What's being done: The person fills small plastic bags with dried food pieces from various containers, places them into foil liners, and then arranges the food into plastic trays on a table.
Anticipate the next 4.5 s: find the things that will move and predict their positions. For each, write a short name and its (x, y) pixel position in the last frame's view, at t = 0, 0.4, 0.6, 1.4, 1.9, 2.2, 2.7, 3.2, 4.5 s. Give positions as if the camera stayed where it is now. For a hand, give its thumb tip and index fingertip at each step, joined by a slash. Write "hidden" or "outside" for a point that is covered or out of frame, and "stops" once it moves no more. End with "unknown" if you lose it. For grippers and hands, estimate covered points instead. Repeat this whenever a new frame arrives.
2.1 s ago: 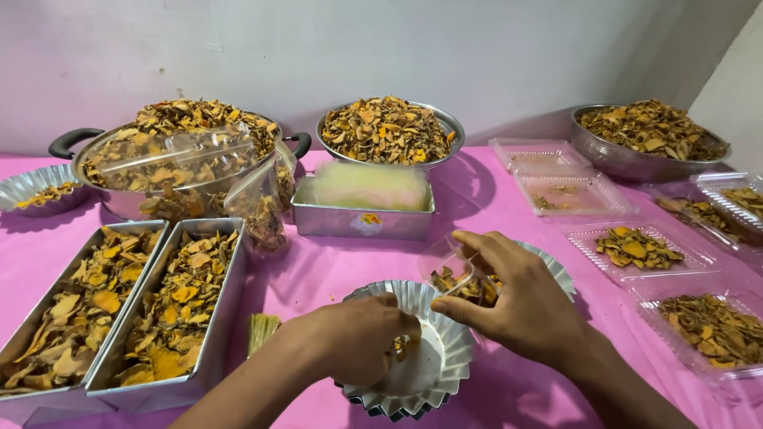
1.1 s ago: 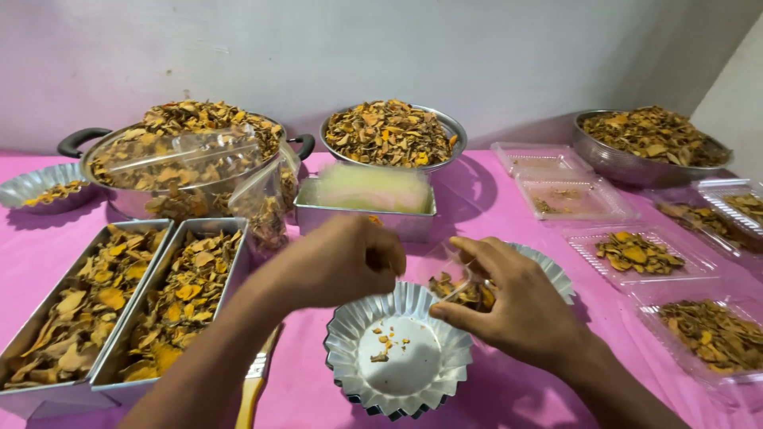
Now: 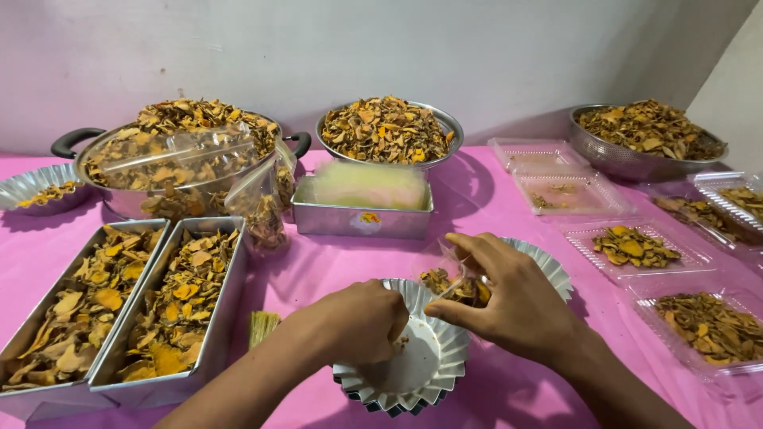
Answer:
small clear zip bag: (457, 281) (457, 281) (457, 282) (491, 249) (458, 294) (468, 296) (483, 299) (477, 313) (170, 119)
left hand: (380, 345)/(383, 349) (381, 275)/(383, 284) (410, 266)/(416, 276) (460, 234)/(464, 241) (441, 250)/(413, 266) (345, 174)/(321, 193) (467, 257)/(481, 227) (440, 266)/(437, 276) (110, 104)/(113, 126)
right hand: (428, 312)/(446, 236) (428, 311)/(447, 236) (429, 317)/(444, 236) (460, 277)/(512, 193) (458, 312)/(443, 253) (606, 185)/(575, 165) (487, 274)/(473, 262) (482, 266)/(468, 266) (535, 223)/(498, 221)

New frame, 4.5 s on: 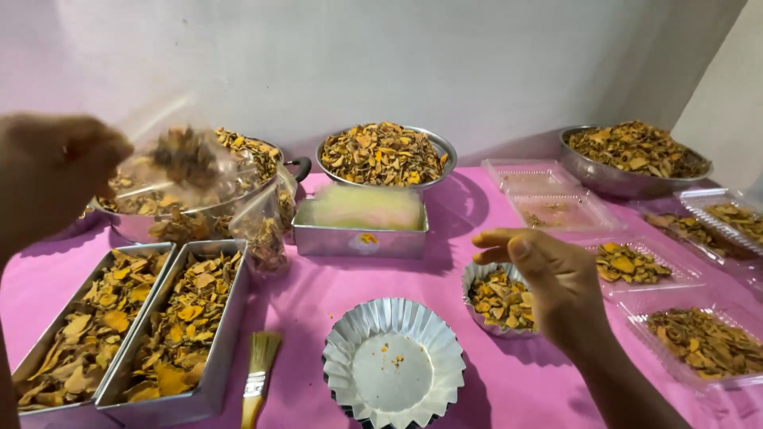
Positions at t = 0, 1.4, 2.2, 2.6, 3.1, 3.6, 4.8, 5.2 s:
small clear zip bag: (176, 153) (285, 260) stops
small fluted metal tin: (501, 298) (501, 298) (514, 278) (394, 345) (394, 361) (400, 360) (428, 355) (428, 355)
left hand: (122, 141)/(124, 161) (261, 288)/(242, 224) (363, 425)/(373, 358) (347, 398)/(338, 338) (351, 420)/(381, 351) outside/(391, 350) (346, 202)/(354, 200) (352, 214)/(356, 213)
right hand: (516, 245)/(483, 243) outside/(628, 391) (544, 270)/(538, 277) (431, 310)/(429, 319) (419, 327)/(425, 313) (434, 327)/(434, 314) (457, 295)/(470, 285) (456, 295)/(470, 286)

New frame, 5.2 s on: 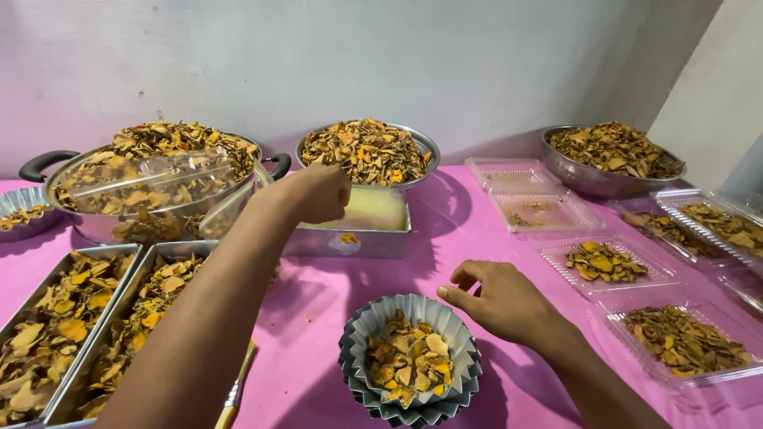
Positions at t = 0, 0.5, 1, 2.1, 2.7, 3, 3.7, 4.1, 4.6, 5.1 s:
small clear zip bag: hidden hidden hidden hidden (397, 139) (504, 195) (439, 255) (447, 276) (442, 290) (458, 277)
left hand: (334, 210)/(338, 209) (342, 189)/(339, 194) (340, 160)/(348, 167) (347, 212)/(349, 202) (347, 122)/(375, 124) (412, 193)/(430, 187) (438, 257)/(390, 266) (450, 273)/(393, 290) (462, 293)/(386, 291) (448, 290)/(445, 288)
right hand: (438, 291)/(452, 281) (442, 289)/(453, 281) (439, 290)/(453, 283) (439, 295)/(451, 285) (448, 261)/(459, 248) (488, 227)/(483, 225) (404, 324)/(439, 217) (409, 322)/(465, 216) (409, 363)/(453, 226) (410, 318)/(474, 226)

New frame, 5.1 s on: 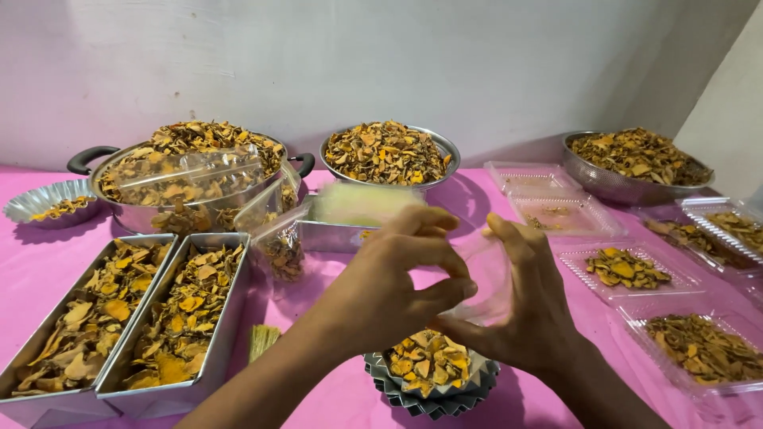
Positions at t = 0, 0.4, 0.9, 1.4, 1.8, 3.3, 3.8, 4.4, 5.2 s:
small clear zip bag: (479, 276) (463, 270) (460, 234) (456, 222) (442, 274) (507, 295) (464, 305) (472, 307) (478, 302)
left hand: (470, 289)/(466, 287) (464, 295)/(453, 250) (441, 272)/(445, 248) (415, 252)/(407, 237) (459, 304)/(438, 277) (434, 310)/(424, 294) (468, 296)/(466, 281) (432, 362)/(425, 351) (413, 333)/(420, 342)
right hand: (430, 316)/(497, 227) (464, 315)/(487, 217) (507, 225)/(512, 236) (525, 222)/(518, 235) (418, 318)/(433, 241) (468, 327)/(498, 239) (427, 330)/(456, 246) (470, 354)/(450, 269) (476, 348)/(464, 265)

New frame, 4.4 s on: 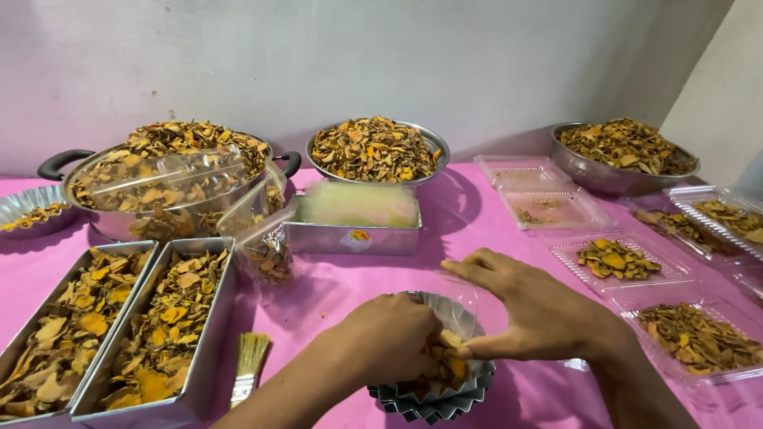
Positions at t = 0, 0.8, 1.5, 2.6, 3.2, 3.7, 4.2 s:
small clear zip bag: (463, 305) (468, 299) (470, 280) (480, 263) (485, 280) (463, 283) (456, 284)
left hand: (424, 361)/(417, 351) (403, 333)/(410, 343) (409, 280)/(426, 280) (443, 384)/(447, 359) (413, 332)/(418, 342) (431, 273)/(433, 269) (443, 271)/(434, 259)
right hand: (461, 353)/(439, 267) (468, 347)/(453, 262) (451, 338)/(445, 245) (456, 305)/(469, 225) (467, 327)/(462, 240) (444, 332)/(443, 244) (428, 325)/(441, 240)

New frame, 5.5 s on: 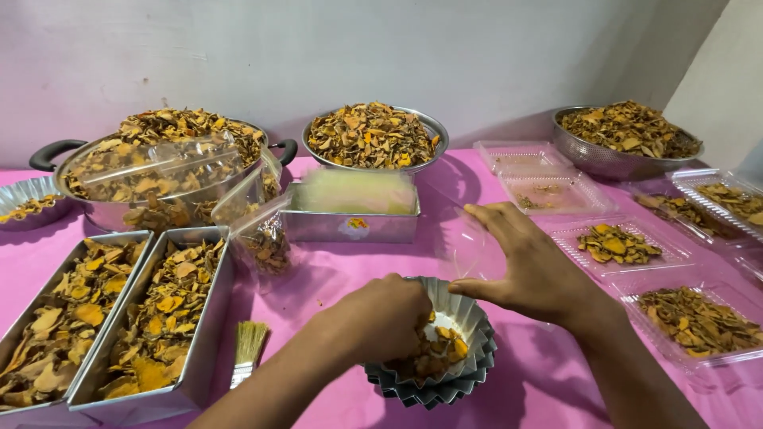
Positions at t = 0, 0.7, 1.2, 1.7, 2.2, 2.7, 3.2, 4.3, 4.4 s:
small clear zip bag: (472, 250) (457, 270) (457, 269) (513, 233) (491, 255) (498, 243) (491, 244) (479, 247) (479, 247)
left hand: (392, 330)/(406, 338) (402, 263)/(414, 272) (422, 248)/(440, 259) (319, 364)/(317, 370) (417, 229)/(419, 237) (437, 355)/(441, 351) (442, 368)/(444, 328) (398, 337)/(421, 344) (404, 327)/(427, 331)
right hand: (451, 294)/(464, 210) (439, 320)/(439, 231) (432, 311)/(443, 225) (483, 259)/(508, 176) (464, 288)/(476, 200) (465, 266)/(487, 187) (461, 271)/(479, 194) (459, 280)/(473, 204) (459, 280)/(473, 204)

